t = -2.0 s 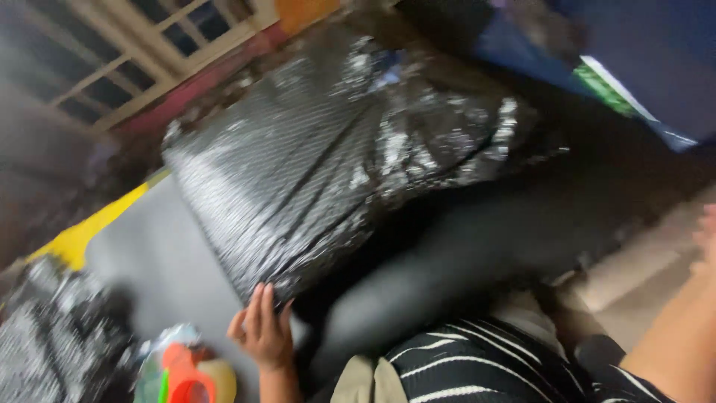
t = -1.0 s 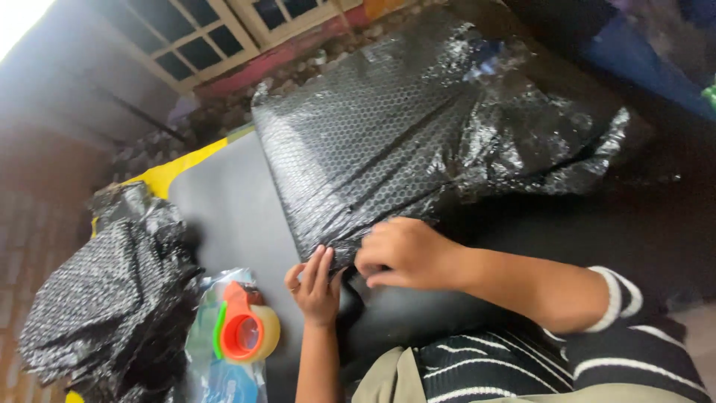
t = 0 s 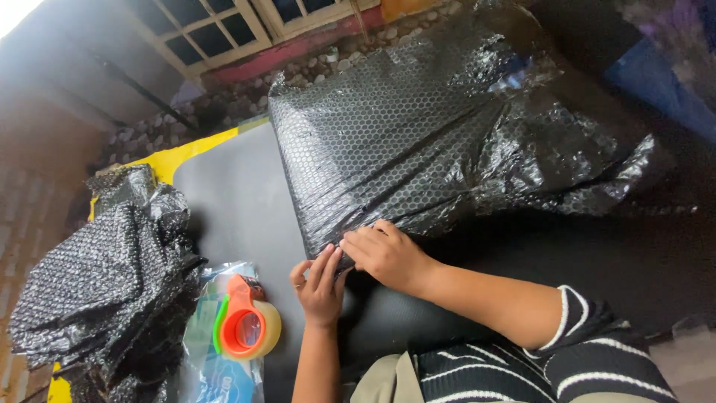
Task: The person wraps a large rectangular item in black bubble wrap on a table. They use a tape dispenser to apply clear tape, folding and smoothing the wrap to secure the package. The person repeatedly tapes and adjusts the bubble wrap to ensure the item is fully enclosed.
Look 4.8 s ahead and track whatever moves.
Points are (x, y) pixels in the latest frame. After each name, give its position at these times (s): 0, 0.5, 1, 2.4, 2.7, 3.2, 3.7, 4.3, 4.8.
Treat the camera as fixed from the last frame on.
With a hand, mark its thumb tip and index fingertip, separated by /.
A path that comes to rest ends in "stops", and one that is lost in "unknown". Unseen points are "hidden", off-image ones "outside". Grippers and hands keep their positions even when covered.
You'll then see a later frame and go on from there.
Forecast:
large package in black bubble wrap: (431, 134) (402, 158) (424, 159) (437, 148) (439, 146) (425, 154) (423, 152) (430, 151) (424, 149)
short strip of clear tape: hidden hidden outside outside outside outside outside (523, 234) (525, 222)
left hand: (348, 266)/(337, 251) (286, 269)/(273, 246) (491, 269)/(514, 256) (542, 253)/(539, 236) (565, 289)/(576, 268) (564, 298)/(560, 236) (574, 304)/(560, 237) (628, 319)/(578, 245) (603, 299)/(581, 250)
right hand: (353, 271)/(342, 245) (619, 239)/(635, 220) (579, 288)/(581, 262) (559, 236)/(562, 237) (556, 230)/(580, 234) outside outside (528, 238)/(537, 242) (528, 238)/(525, 232)

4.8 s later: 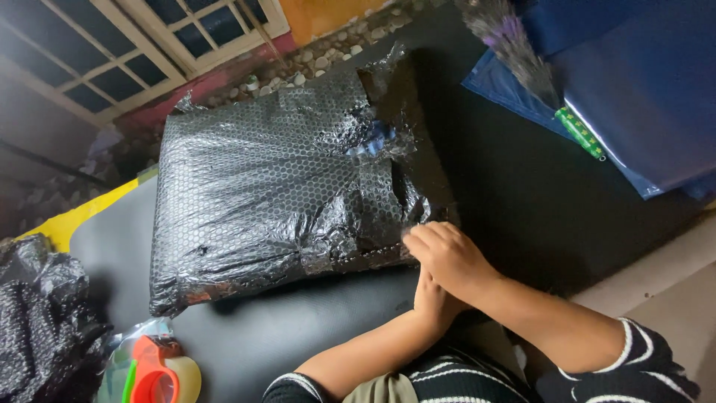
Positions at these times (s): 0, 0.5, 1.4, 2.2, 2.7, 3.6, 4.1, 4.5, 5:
large package in black bubble wrap: (300, 185) (300, 187) (292, 185) (297, 187) (297, 187) (297, 187) (297, 187) (297, 187) (327, 189)
small scrap of clear tape: hidden hidden (377, 275) (375, 278) (372, 278) outside outside outside outside
left hand: (487, 289)/(463, 249) (421, 325)/(422, 315) (371, 278)/(375, 273) (376, 274)/(378, 277) (370, 279)/(372, 284) outside outside outside (320, 280)/(276, 252)
right hand: (410, 250)/(407, 244) (420, 266)/(407, 240) (413, 204)/(414, 194) (413, 203)/(414, 193) (414, 204)/(414, 194) (421, 202)/(417, 194) (422, 202)/(417, 194) (425, 202)/(418, 195) (403, 321)/(412, 266)

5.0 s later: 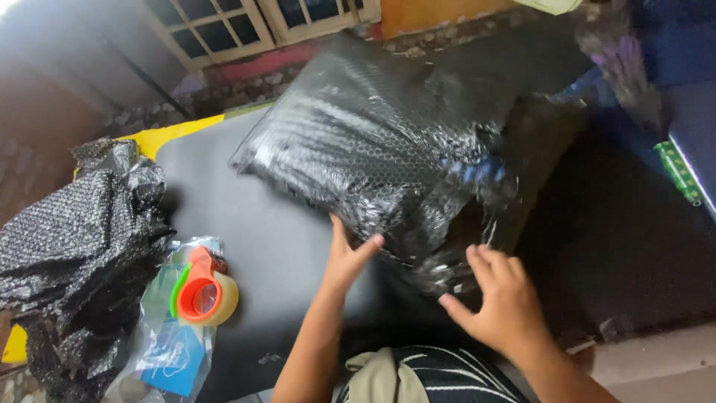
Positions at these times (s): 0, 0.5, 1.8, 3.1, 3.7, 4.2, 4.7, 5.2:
large package in black bubble wrap: (408, 151) (422, 145) (387, 181) (390, 179) (389, 177) (391, 173) (393, 185) (401, 182)
left hand: (378, 234)/(339, 201) (437, 322)/(386, 246) (320, 268)/(317, 224) (389, 258)/(398, 250) (412, 288)/(398, 252) (394, 280)/(390, 257) (375, 277)/(382, 269) (374, 282)/(383, 271)
right hand: (447, 294)/(469, 246) (566, 137)/(581, 134) (542, 250)/(534, 236) (441, 270)/(449, 259) (431, 270)/(432, 271) (423, 244)/(424, 246) (419, 271)/(421, 263) (424, 264)/(429, 275)

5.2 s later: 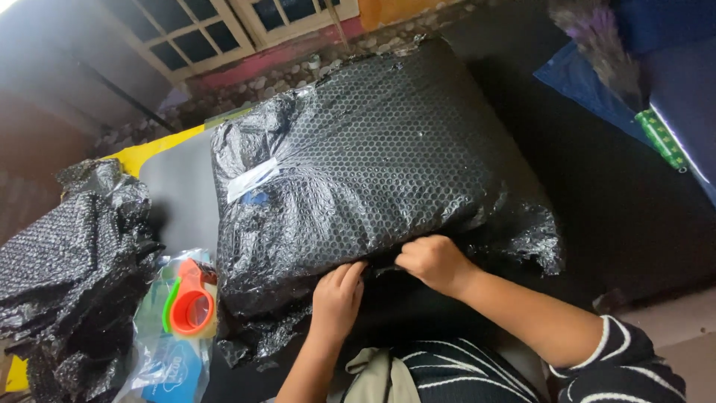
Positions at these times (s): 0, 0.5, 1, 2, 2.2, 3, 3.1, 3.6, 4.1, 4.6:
left hand: (357, 281)/(365, 269) (381, 289)/(379, 280) (364, 309)/(360, 289) (351, 293)/(348, 285) (352, 298)/(347, 288) (353, 324)/(347, 328) (344, 322)/(341, 332) (355, 307)/(352, 310) (338, 270)/(339, 265) (347, 276)/(345, 283)
right hand: (407, 258)/(412, 269) (394, 263)/(389, 261) (411, 324)/(413, 321) (396, 272)/(393, 273) (400, 295)/(392, 293) (381, 287)/(389, 277) (377, 305)/(378, 286) (361, 310)/(340, 271) (400, 256)/(398, 258) (414, 252)/(410, 265)

